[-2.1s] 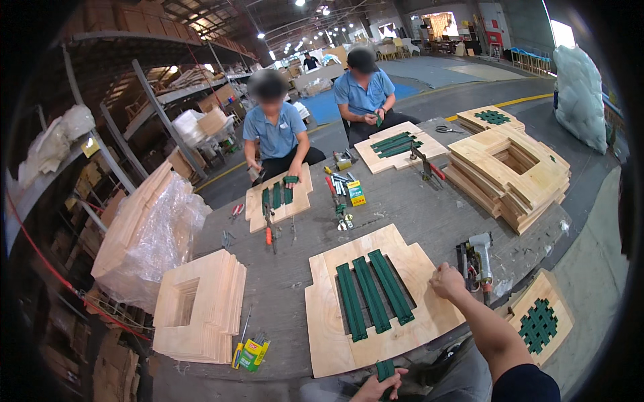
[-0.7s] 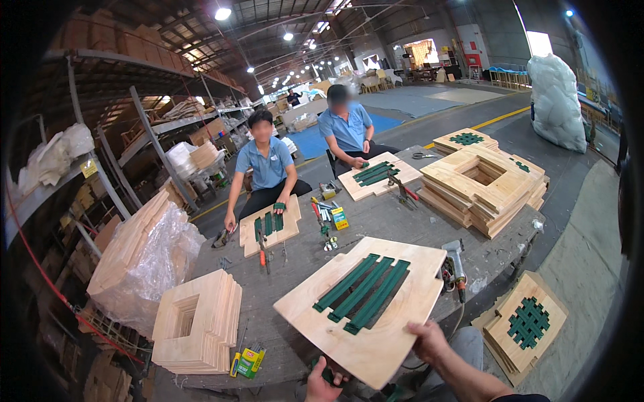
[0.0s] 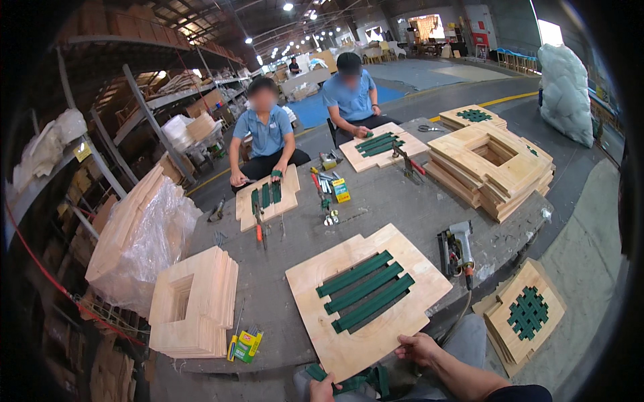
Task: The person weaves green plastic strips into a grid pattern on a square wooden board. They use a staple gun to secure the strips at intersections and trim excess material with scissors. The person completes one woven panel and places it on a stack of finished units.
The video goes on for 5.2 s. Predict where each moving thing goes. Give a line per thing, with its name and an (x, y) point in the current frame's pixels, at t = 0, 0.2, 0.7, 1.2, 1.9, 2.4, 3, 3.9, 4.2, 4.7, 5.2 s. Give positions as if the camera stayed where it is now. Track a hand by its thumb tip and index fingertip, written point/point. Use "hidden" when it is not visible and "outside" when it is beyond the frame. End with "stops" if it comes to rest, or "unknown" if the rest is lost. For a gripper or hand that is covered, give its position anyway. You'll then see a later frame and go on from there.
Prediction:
wooden board with green straps: (366, 296) (366, 294) (368, 288) (375, 287) (368, 286) (353, 281) (348, 278) (345, 267) (357, 272) (367, 277) (368, 279)
long green webbing strap: (347, 382) (347, 383) (349, 378) (350, 376) (344, 334) (339, 326) (337, 320) (330, 300) (336, 311) (341, 333) (349, 359)
red-handled toggle clamp: (324, 200) (324, 200) (324, 200) (324, 200) (324, 200) (324, 200) (331, 215) (333, 222) (330, 213) stops
left hand: (334, 372)/(334, 369) (329, 368)/(331, 366) (327, 362)/(320, 354) (324, 361)/(328, 362) (331, 300)/(328, 282) (331, 306)/(331, 287) (329, 310)/(332, 287) (326, 304)/(329, 279) (327, 299)/(330, 278) (320, 296)/(316, 282) (339, 337)/(333, 322)
right hand: (400, 336)/(398, 338) (397, 334)/(395, 338) (396, 331)/(394, 335) (400, 333)/(396, 339) (338, 209)/(341, 211) (299, 175)/(304, 168) (314, 190)/(314, 188) (317, 202)/(319, 202) (326, 192)/(328, 188) (411, 285)/(412, 278) (404, 290)/(410, 276)

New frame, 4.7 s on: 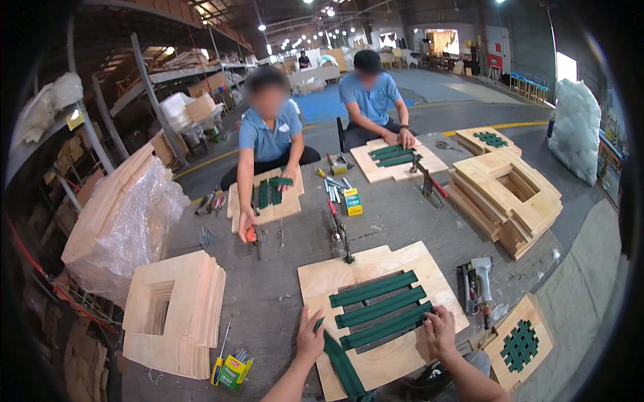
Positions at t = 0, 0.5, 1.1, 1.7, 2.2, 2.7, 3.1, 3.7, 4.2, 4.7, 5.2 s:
long green webbing strap: (344, 368) (350, 395) (359, 393) (380, 387) (384, 370) (374, 359) (377, 350) (378, 340) (379, 356) (371, 360) (369, 338)
left hand: (323, 326)/(320, 309) (340, 371)/(336, 355) (347, 364)/(342, 350) (367, 360)/(372, 353) (367, 331)/(365, 326) (376, 333)/(372, 327) (371, 323)/(367, 322) (363, 305)/(360, 290) (359, 300)/(353, 296) (345, 285)/(344, 288) (350, 282)/(351, 285)
right hand: (426, 323)/(427, 315) (418, 328)/(426, 312) (417, 320)/(427, 301) outside (400, 394)/(405, 382) (373, 344)/(366, 340) (385, 321)/(368, 327) (379, 359)/(373, 358) (367, 307)/(355, 311) (366, 298)/(352, 304) (362, 360)/(360, 355)

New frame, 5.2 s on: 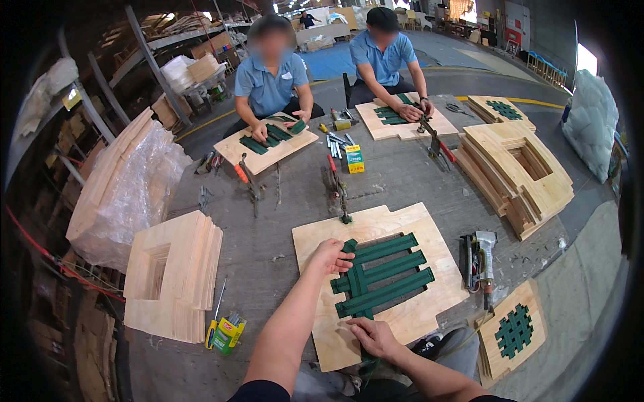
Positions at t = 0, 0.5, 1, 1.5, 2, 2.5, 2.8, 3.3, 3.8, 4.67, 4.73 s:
long green webbing strap: (361, 305) (361, 306) (365, 308) (367, 309) (368, 307) (369, 312) (369, 311) (367, 310) (365, 309) (374, 310) (372, 310)
pneumatic staple gun: (482, 259) (482, 259) (482, 259) (482, 259) (482, 259) (482, 259) (482, 259) (482, 259) (480, 254) (369, 244) (367, 242)
left hand: (345, 243)/(347, 246) (342, 247)/(343, 244) (340, 243)/(342, 247) (339, 244)/(341, 243) (335, 252)/(336, 249) (355, 269)/(351, 256) (352, 261)/(343, 244) unknown
right hand: (352, 328)/(351, 322) (358, 337)/(355, 333) (352, 242)/(350, 234) (350, 244)/(349, 240) (347, 238)/(347, 236) (346, 237)/(348, 236) (343, 237)/(348, 235) (377, 227)/(379, 228) (478, 260)/(492, 253) (367, 234)/(372, 234) (355, 231)/(361, 232)

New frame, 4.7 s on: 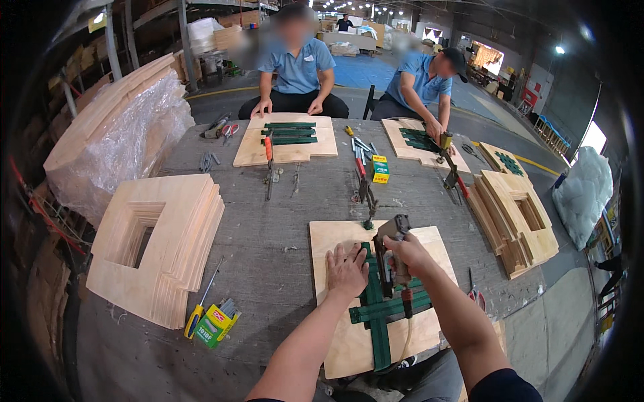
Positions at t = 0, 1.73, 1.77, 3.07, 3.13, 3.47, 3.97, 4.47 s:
long green webbing strap: (377, 320) (376, 322) (376, 321) (366, 324) (364, 324) (375, 352) (377, 355) (380, 365)
pneumatic staple gun: (394, 251) (372, 256) (374, 256) (455, 272) stops
left hand: (366, 263)/(363, 247) (357, 267)/(356, 257) (357, 266)/(356, 256) (371, 362)/(371, 368) (371, 362)/(368, 370) (384, 397)/outside (368, 364)/(390, 340) (368, 361)/(389, 342)
right hand: (385, 238)/(387, 241) (359, 248)/(366, 241) (361, 247)/(368, 241) (451, 279)/(454, 279) (437, 295)/(434, 296) (377, 335)/(362, 343) (374, 368)/(368, 375) (381, 384)/(375, 392)

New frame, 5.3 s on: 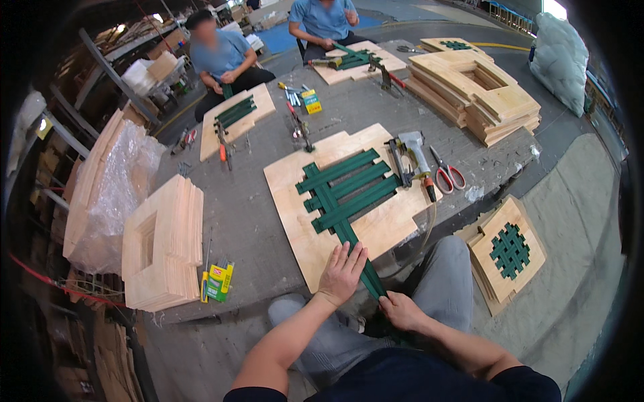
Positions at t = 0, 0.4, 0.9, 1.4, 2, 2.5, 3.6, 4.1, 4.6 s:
long green webbing strap: (368, 276) (354, 242) (357, 252) (354, 249) (356, 249) (369, 249) (360, 233) (365, 253) (337, 256)
pneumatic staple gun: (411, 156) (411, 156) (411, 156) (409, 156) (420, 147) (368, 240) (351, 253) (392, 244) (370, 243)
left hand: (358, 268)/(365, 248) (364, 280)/(370, 261) (372, 268)/(379, 276) (372, 266)/(373, 279) (374, 265)/(375, 277) (386, 268)/(382, 263) (376, 265)/(373, 256) (381, 276)/(378, 284) (330, 201)/(337, 206)
right hand: (381, 297)/(384, 306) (377, 292)/(385, 293) (374, 295)/(369, 287) (418, 175)/(423, 170) (411, 146)/(416, 140) (362, 241)/(366, 239) (348, 256)/(351, 252) (383, 239)/(388, 243) (360, 244)/(364, 243)

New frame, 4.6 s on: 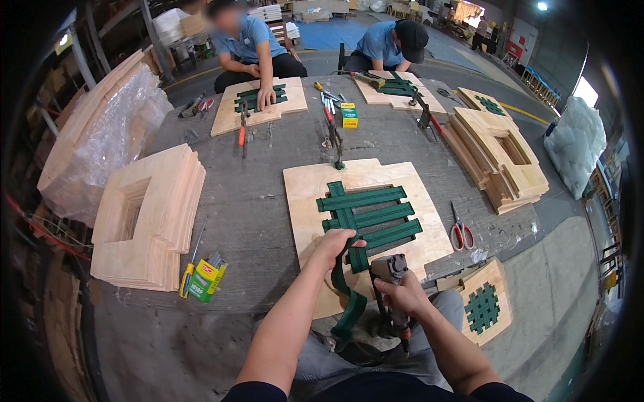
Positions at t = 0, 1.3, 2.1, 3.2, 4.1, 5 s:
long green webbing strap: (345, 286) (346, 285) (340, 285) (346, 293) (352, 298) (340, 332)
pneumatic staple gun: (390, 286) (380, 287) (428, 231) (437, 226) (437, 226) (429, 225)
red-handled scissors: (459, 227) (459, 227) (459, 227) (401, 273) (380, 271) (466, 239)
left hand: (354, 230)/(359, 236) (359, 232)/(363, 237) (354, 227)/(355, 238) (348, 234)/(351, 247) (362, 251)/(366, 265) (315, 301)/(330, 314)
right hand: (377, 283)/(379, 282) (363, 287)/(367, 283) (429, 211)/(433, 226) (409, 284)/(409, 266) (384, 280)/(382, 265) (429, 230)/(439, 228)

